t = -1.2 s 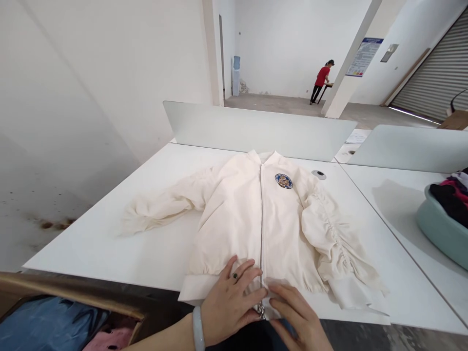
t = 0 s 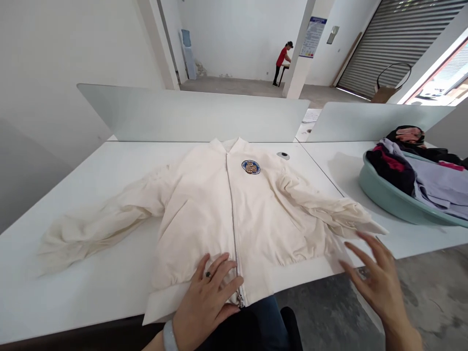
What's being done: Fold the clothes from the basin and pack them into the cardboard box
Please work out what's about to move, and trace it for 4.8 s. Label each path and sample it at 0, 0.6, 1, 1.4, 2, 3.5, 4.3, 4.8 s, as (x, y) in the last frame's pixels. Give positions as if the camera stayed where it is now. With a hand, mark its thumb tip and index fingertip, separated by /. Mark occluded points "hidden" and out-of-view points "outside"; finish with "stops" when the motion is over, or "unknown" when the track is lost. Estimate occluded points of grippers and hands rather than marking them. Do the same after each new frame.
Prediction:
left hand: (239, 301)/(242, 282) (235, 293)/(238, 283) (225, 302)/(235, 285) (167, 310)/(178, 289) (155, 321)/(171, 313) (217, 164)/(213, 156) (218, 153)/(213, 147) (205, 193)/(201, 182)
right hand: (343, 260)/(344, 239) (347, 271)/(336, 259) (344, 282)/(336, 265) (264, 304)/(251, 293) (254, 294)/(242, 292) (249, 174)/(245, 166) (252, 167)/(252, 159) (274, 194)/(274, 178)

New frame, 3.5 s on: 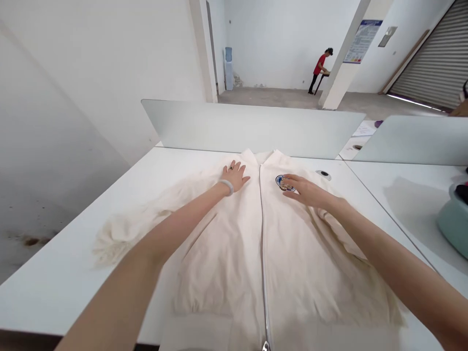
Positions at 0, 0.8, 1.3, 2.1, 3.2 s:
cream zip-up jacket: (263, 229) (259, 224) (260, 229) (240, 229) (238, 229)
left hand: (249, 179)/(245, 169) (251, 166)/(245, 159) (235, 210)/(230, 196) (232, 202)/(228, 187) (255, 199)/(252, 188)
right hand: (285, 195)/(280, 185) (288, 187)/(288, 176) (311, 221)/(312, 201) (296, 220)/(296, 196) (400, 212)/(410, 222)

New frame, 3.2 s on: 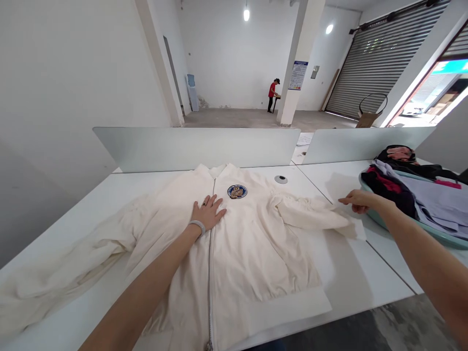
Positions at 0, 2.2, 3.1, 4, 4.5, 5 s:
left hand: (225, 209)/(222, 200) (270, 182)/(267, 178) (321, 310)/(324, 276) (311, 273)/(298, 239) (183, 184)/(196, 189) (190, 194)/(187, 196)
right hand: (334, 199)/(343, 205) (336, 192)/(341, 190) (332, 193)/(338, 188) (332, 188)/(329, 187) (224, 168)/(228, 153) (261, 198)/(260, 191)

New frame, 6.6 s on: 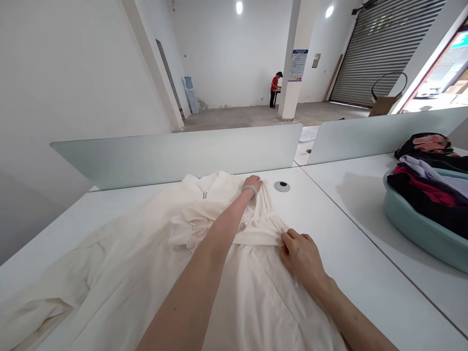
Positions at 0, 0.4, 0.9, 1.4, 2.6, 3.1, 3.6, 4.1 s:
cream zip-up jacket: (199, 258) (199, 258) (198, 267) (197, 275) stops
left hand: (265, 180)/(263, 179) (267, 180)/(263, 181) (228, 173)/(227, 174) (186, 212)/(179, 220) (195, 211)/(198, 214) (185, 220)/(182, 219) (181, 220)/(182, 217) (173, 217)/(172, 215)
right hand: (290, 246)/(287, 250) (284, 245)/(272, 246) stops

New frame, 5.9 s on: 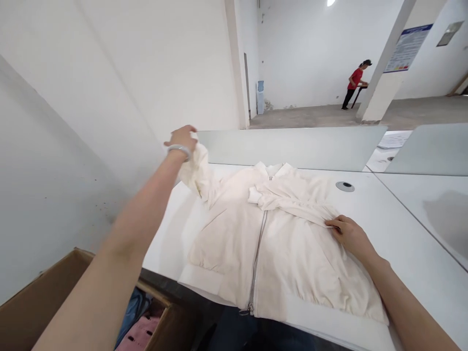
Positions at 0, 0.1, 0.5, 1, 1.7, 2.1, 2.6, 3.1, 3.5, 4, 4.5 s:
cream zip-up jacket: (262, 229) (262, 228) (261, 230) (263, 228) (265, 228) (262, 225) (265, 222) stops
right hand: (334, 228)/(325, 225) (334, 228)/(325, 225) (332, 226)/(326, 225) (297, 190)/(296, 189) (294, 187)/(295, 186) (245, 174)/(245, 176) (235, 177)/(238, 178) (235, 183)/(240, 183) (224, 179)/(229, 179) (242, 165)/(244, 167) (246, 176)/(248, 179)

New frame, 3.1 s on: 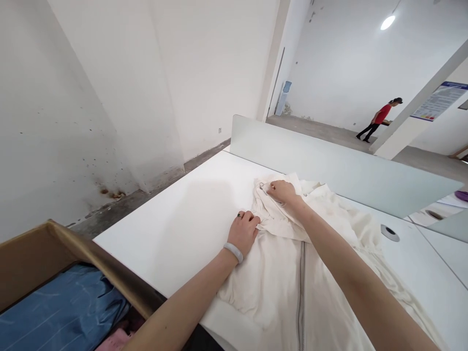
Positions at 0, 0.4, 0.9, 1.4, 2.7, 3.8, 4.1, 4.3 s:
right hand: (268, 190)/(272, 191) (254, 182)/(259, 182) (279, 171)/(278, 174) (280, 186)/(281, 189) (341, 223)/(344, 229) (340, 227)/(347, 231) (338, 229)/(339, 225) (349, 236)/(348, 219)

